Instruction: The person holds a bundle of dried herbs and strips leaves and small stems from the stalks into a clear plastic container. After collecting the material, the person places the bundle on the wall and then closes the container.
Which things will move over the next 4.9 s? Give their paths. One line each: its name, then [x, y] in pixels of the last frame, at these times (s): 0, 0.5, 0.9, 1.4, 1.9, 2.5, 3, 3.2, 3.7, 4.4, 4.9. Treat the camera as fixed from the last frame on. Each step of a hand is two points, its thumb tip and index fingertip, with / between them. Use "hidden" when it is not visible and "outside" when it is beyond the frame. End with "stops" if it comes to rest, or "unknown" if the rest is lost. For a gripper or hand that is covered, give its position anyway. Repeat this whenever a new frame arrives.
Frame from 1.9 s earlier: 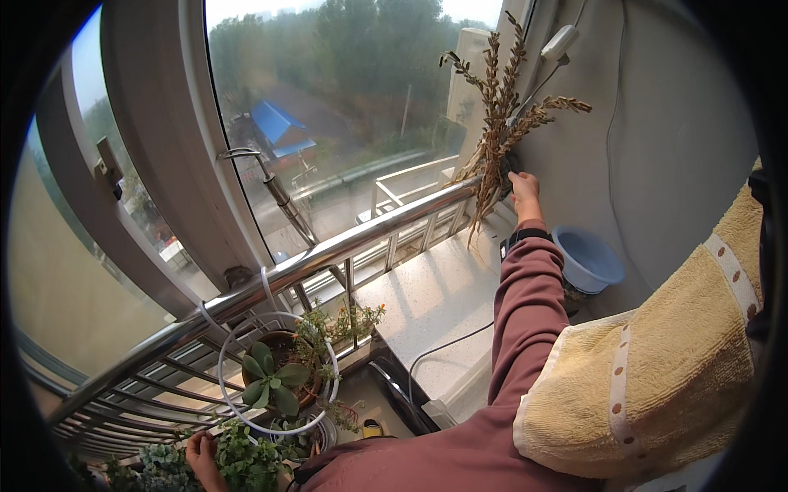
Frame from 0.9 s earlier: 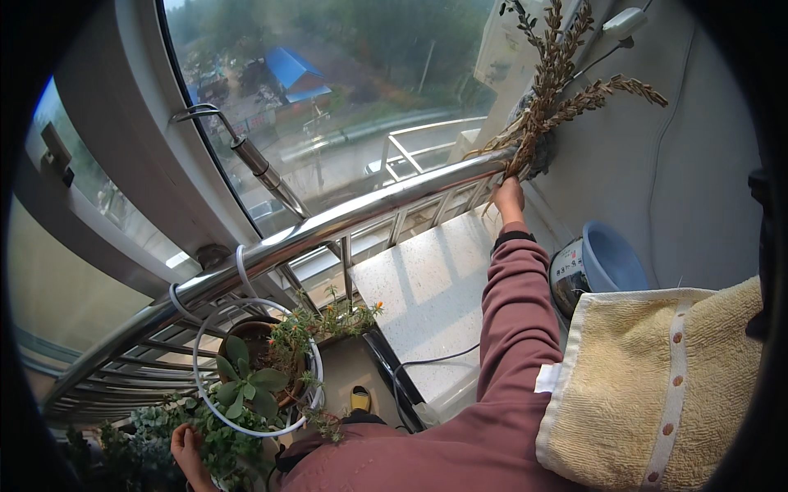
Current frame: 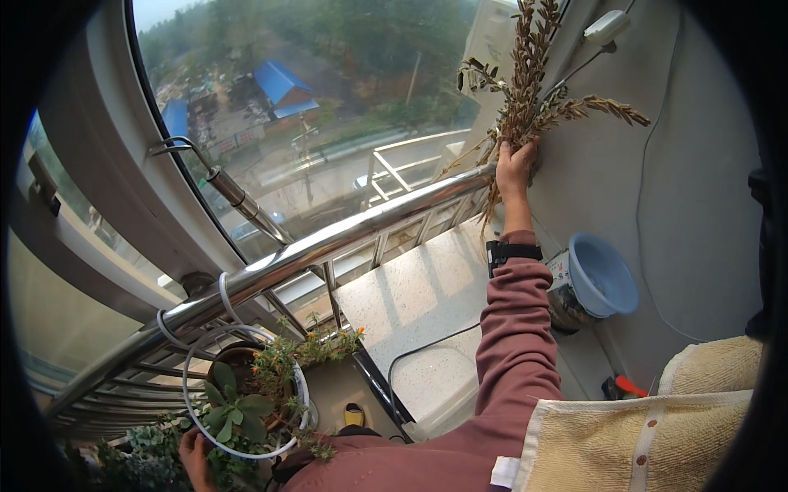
bundle of dried herb stalks: [521, 113] [511, 138] stops
left hand: [198, 432]/[199, 430] [197, 437]/[201, 435] [194, 439]/[197, 438] [198, 434]/[201, 431] [188, 436]/[191, 432] [214, 434]/[219, 431] [201, 449]/[204, 444] [218, 452]/[222, 446] [278, 467]/[284, 461] [385, 485]/[389, 476] [475, 450]/[484, 437]
right hand: [500, 146]/[532, 138] [535, 172]/[541, 169] [500, 231]/[499, 223] [501, 243]/[499, 243] [503, 240]/[498, 239] [585, 340]/[580, 336] [500, 228]/[493, 228] [500, 203]/[497, 201] [516, 461]/[511, 457] [537, 471]/[538, 469] [543, 478]/[540, 476]

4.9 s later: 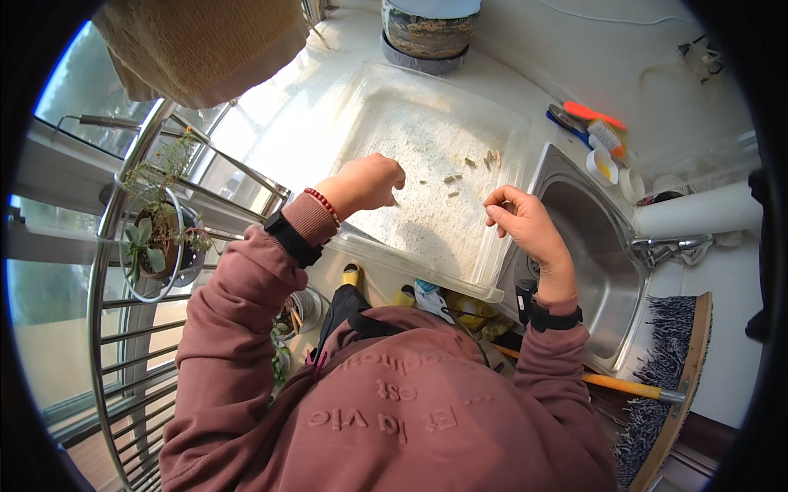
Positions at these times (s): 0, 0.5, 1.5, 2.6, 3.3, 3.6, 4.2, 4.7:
left hand: [387, 203]/[393, 187] [398, 196]/[398, 192] [451, 180]/[450, 178] [440, 177]/[439, 183] [430, 179]/[433, 169] [428, 180]/[433, 169] [438, 154]/[444, 150] [428, 132]/[446, 152]
right hand: [492, 209]/[488, 209] [493, 214]/[491, 210] [460, 176]/[458, 176] [453, 176]/[451, 177] [447, 174]/[448, 176] [439, 175]/[450, 179] [444, 169]/[449, 168] [439, 157]/[445, 156]

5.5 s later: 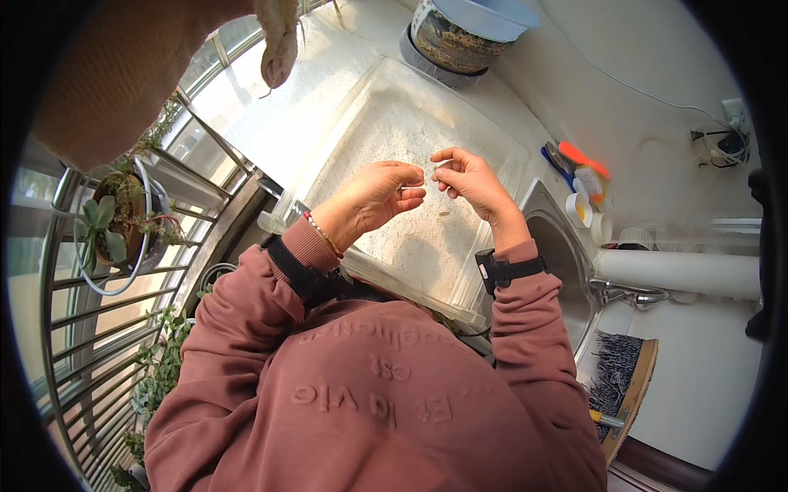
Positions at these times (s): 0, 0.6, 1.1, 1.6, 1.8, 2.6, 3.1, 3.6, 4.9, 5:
handful of dried seed pods: [401, 187] hidden hidden [420, 189] [420, 185] [396, 186] [395, 176] [405, 187] hidden hidden
left hand: [422, 172]/[423, 173] [436, 176]/[436, 179] [433, 173]/[434, 181] [424, 154]/[439, 172] [419, 149]/[437, 166] [402, 159]/[410, 170] [396, 151]/[408, 163] [421, 168]/[424, 173] [431, 172]/[433, 175] [431, 172]/[432, 175]
right hand: [438, 175]/[435, 171] [444, 176]/[438, 172] [446, 180]/[440, 177] [445, 179]/[437, 170] [433, 182]/[422, 171] [429, 181]/[428, 186] [477, 180]/[483, 170] [449, 174]/[451, 173] [440, 175]/[438, 180] [439, 175]/[438, 180]

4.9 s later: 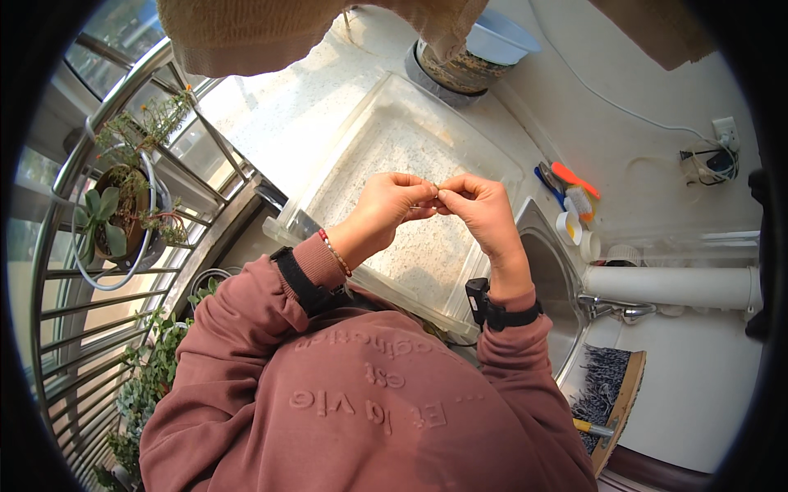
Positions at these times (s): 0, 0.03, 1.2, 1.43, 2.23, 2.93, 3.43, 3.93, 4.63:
left hand: [433, 188]/[433, 191] [433, 188]/[433, 191] [428, 187]/[428, 189] [427, 182]/[430, 187] [396, 172]/[409, 182] [409, 178]/[423, 190] [404, 176]/[417, 186] [407, 177]/[419, 187] [402, 172]/[413, 182]
right hand: [441, 191]/[439, 195] [440, 191]/[438, 196] [442, 186]/[438, 188] [441, 186]/[435, 185] [460, 197]/[466, 198] [440, 188]/[438, 182] [457, 183]/[459, 173] [465, 186]/[465, 183] [466, 204]/[466, 203]

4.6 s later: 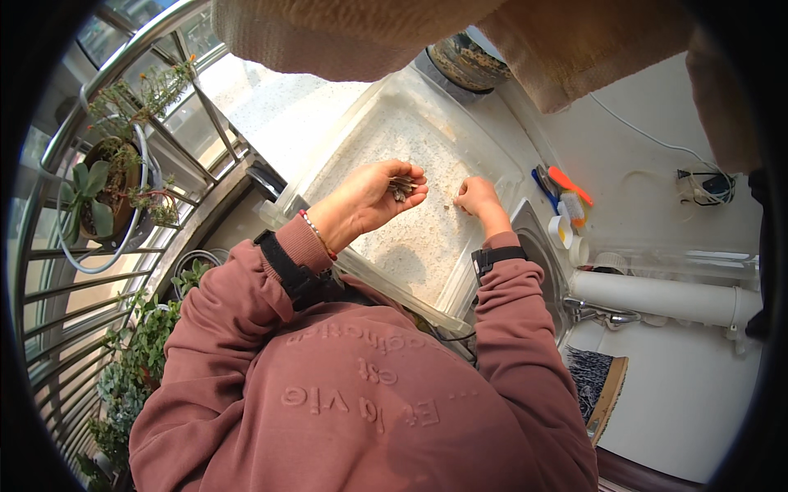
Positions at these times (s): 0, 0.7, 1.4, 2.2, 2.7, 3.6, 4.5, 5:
handful of dried seed pods: [401, 188] [404, 189] [407, 192] [404, 186] [387, 172] [375, 206] [180, 412] [208, 479]
left hand: [406, 164]/[417, 174] [409, 165]/[420, 175] [411, 168]/[423, 178] [403, 160]/[421, 173] [386, 146]/[404, 156] [372, 176]/[387, 180] [162, 408]/[165, 402] [198, 482]/[196, 480]
right hand: [462, 200]/[462, 199] [457, 176]/[455, 177] [448, 172]/[447, 176] [450, 178]/[450, 178] [450, 200]/[448, 197] [394, 196]/[390, 193] [606, 170]/[596, 157] [425, 392]/[398, 380]

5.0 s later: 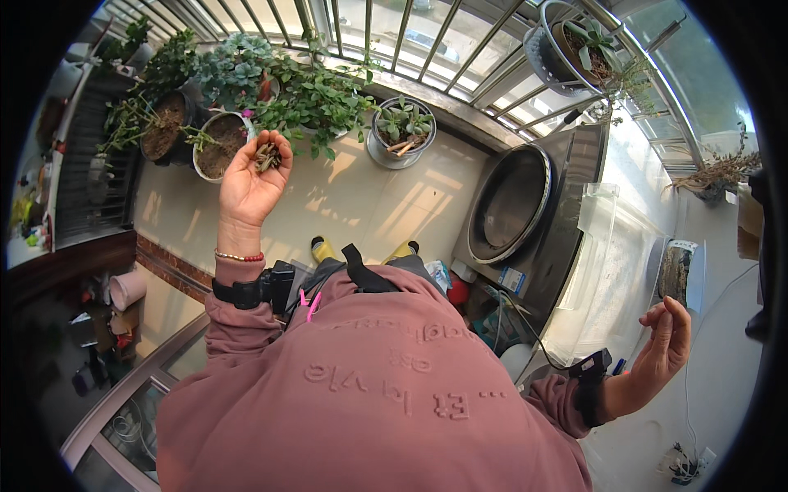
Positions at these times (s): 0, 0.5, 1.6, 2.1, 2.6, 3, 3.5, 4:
handful of dried seed pods: [267, 156] [293, 181] hidden hidden hidden [356, 201] [342, 188] [209, 221]
single dried seed pod: hidden hidden [435, 198] [428, 204] [422, 200] [416, 195] hidden hidden
left hand: [252, 140]/[263, 135] [282, 166]/[291, 164] [345, 181]/[346, 191] [347, 179]/[347, 190] [349, 179]/[348, 190] [357, 194]/[357, 202] [335, 175]/[346, 177] [198, 212]/[202, 216]
right hand: [665, 313]/[665, 296] [460, 192]/[457, 192] [428, 208]/[433, 203] [428, 204]/[433, 204] [435, 204]/[438, 205] [422, 192]/[423, 195] [352, 182]/[349, 173] [271, 154]/[270, 152]

